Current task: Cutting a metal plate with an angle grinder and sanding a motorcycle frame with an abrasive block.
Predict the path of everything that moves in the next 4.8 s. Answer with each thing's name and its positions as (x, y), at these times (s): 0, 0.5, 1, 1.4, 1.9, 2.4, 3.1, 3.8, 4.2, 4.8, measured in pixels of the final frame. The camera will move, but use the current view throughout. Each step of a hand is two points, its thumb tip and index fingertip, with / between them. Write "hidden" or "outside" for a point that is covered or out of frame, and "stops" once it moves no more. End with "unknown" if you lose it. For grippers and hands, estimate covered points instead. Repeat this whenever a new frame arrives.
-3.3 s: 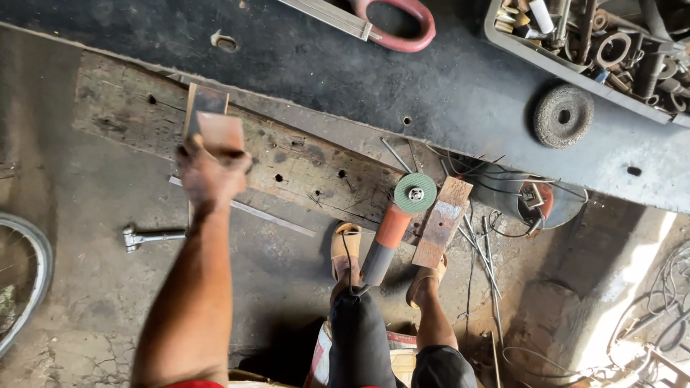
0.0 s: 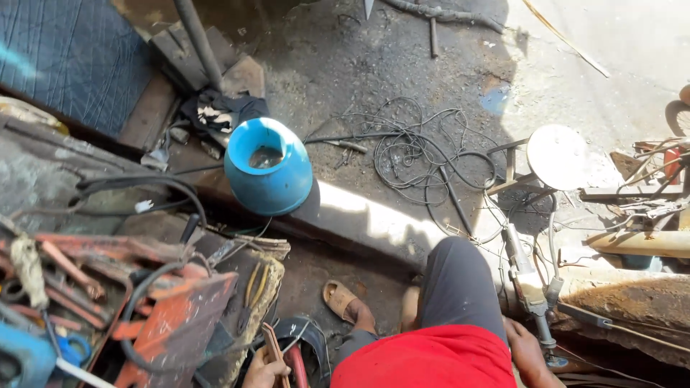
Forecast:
rusty metal plates: (274, 354) (287, 287) (307, 177) outside outside outside outside outside outside outside
right hand: (503, 320)/(499, 318) (532, 262)/(534, 271) (561, 149)/(557, 158) (498, 61)/(493, 68) outside outside outside outside outside outside

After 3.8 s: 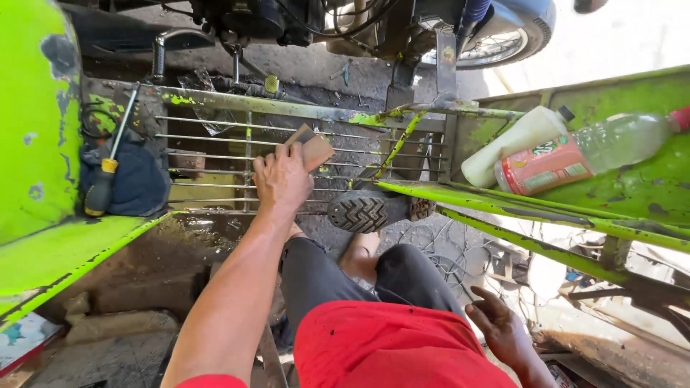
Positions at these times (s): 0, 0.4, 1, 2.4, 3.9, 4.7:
rusty metal plates: (313, 154) (353, 188) (386, 233) (430, 157) hidden (405, 97)
rusty metal plate with dark patch: (296, 141) (300, 156) stops
left hand: (301, 173)/(296, 149) (356, 197)/(352, 169) (376, 246)/(380, 205) (411, 146)/(428, 145) (411, 107)/(410, 101) (414, 83)/(413, 83)
right hand: (468, 308)/(471, 289) (424, 282)/(423, 255) (358, 244)/(354, 262) (407, 151)/(447, 161) (357, 186)/(371, 183) (329, 237)/(341, 229)

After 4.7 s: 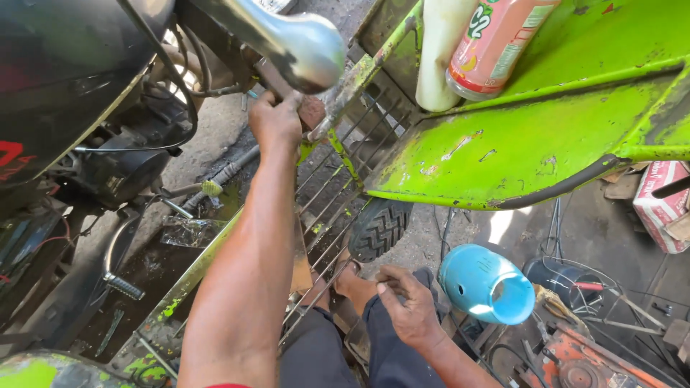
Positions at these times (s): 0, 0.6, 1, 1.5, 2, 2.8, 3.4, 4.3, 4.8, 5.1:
rusty metal plates: (305, 111) (288, 182) (368, 186) (390, 130) (375, 119) (351, 112) hidden hidden hidden hidden
left hand: (298, 92)/(297, 91) (277, 194)/(273, 183) (339, 199)/(351, 187) (280, 222)/(280, 200) (282, 227)/(282, 208) (314, 94)/(317, 92) (321, 81)/(314, 76) (313, 98)/(320, 101) (302, 87)/(322, 107) (305, 80)/(324, 107)
right hand: (381, 290)/(382, 265) (292, 234)/(340, 158) (331, 209)/(382, 159) (357, 138)/(413, 115) (336, 133)/(381, 97) (343, 136)/(362, 92) (343, 122)/(364, 80) (343, 119)/(362, 80) (341, 115)/(361, 76) (348, 111)/(370, 76)

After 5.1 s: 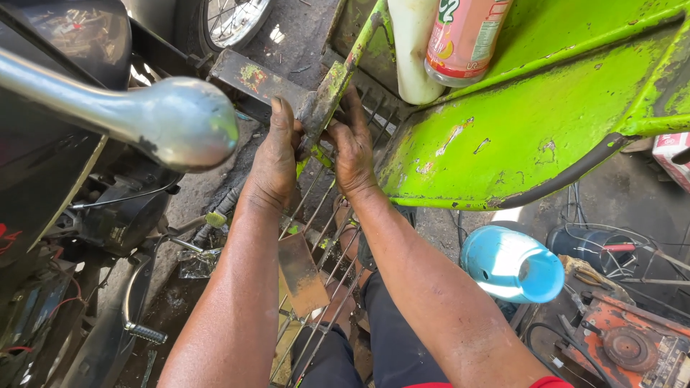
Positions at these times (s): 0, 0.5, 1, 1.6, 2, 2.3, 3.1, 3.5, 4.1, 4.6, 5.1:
rusty metal plates: hidden hidden (336, 110) (350, 109) (366, 100) (356, 113) (342, 131) (342, 131) (341, 117) (331, 125) (321, 132)
left hand: (277, 101)/(306, 122) (286, 88)/(308, 106) (277, 105)/(288, 113) (278, 114)/(293, 116) (238, 128)/(259, 113) (249, 136)/(278, 119) (303, 154)/(313, 139) (306, 139)/(308, 150) (299, 136)/(310, 134) (292, 130)/(304, 130) (284, 161)/(301, 132)
right hand: (331, 121)/(348, 80) (330, 121)/(350, 81) (330, 130)/(348, 83) (318, 129)/(346, 90) (334, 110)/(355, 93) (365, 100)/(378, 89) (357, 83)/(325, 100) (365, 99)/(330, 118) (310, 146)/(328, 104) stops

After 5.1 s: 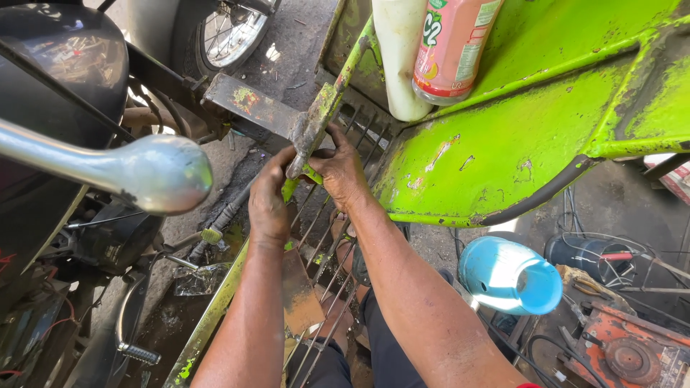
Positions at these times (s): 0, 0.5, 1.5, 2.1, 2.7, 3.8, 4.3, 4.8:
rusty metal plates: (315, 147) (307, 154) hidden hidden (286, 149) (265, 137) (277, 124) hidden
left hand: (277, 177)/(294, 148) (294, 205)/(279, 164) (282, 177)/(285, 164) (301, 175)/(307, 170) (288, 172)/(287, 169) (278, 143)/(283, 145) (275, 136)/(289, 137) (295, 159)/(295, 143)
right hand: (301, 157)/(317, 122) (309, 153)/(320, 131) (304, 141)/(306, 134) (301, 136)/(307, 128) (312, 151)/(314, 159) (327, 150)/(327, 143) (345, 134)/(335, 126) (343, 139)/(344, 126)

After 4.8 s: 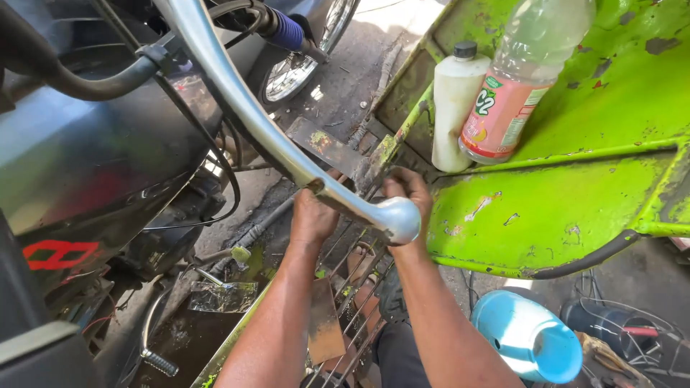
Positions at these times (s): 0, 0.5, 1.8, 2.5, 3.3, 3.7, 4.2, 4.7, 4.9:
rusty metal plates: hidden hidden hidden hidden hidden (375, 195) (389, 186) (392, 186) (384, 189)
left hand: (338, 196)/(339, 182) (351, 195)/(359, 172) (346, 186)/(357, 167) (351, 194)/(354, 196) (345, 183)/(341, 180) (261, 284)/(275, 261) (260, 365)/(258, 344) outside outside
right hand: (387, 184)/(389, 173) (356, 190)/(368, 153) (365, 188)/(375, 169) (365, 172)/(360, 163) (359, 183)/(370, 168) (364, 188)/(376, 189) (383, 190)/(388, 176) (387, 187)/(389, 176) (392, 187)/(391, 175)

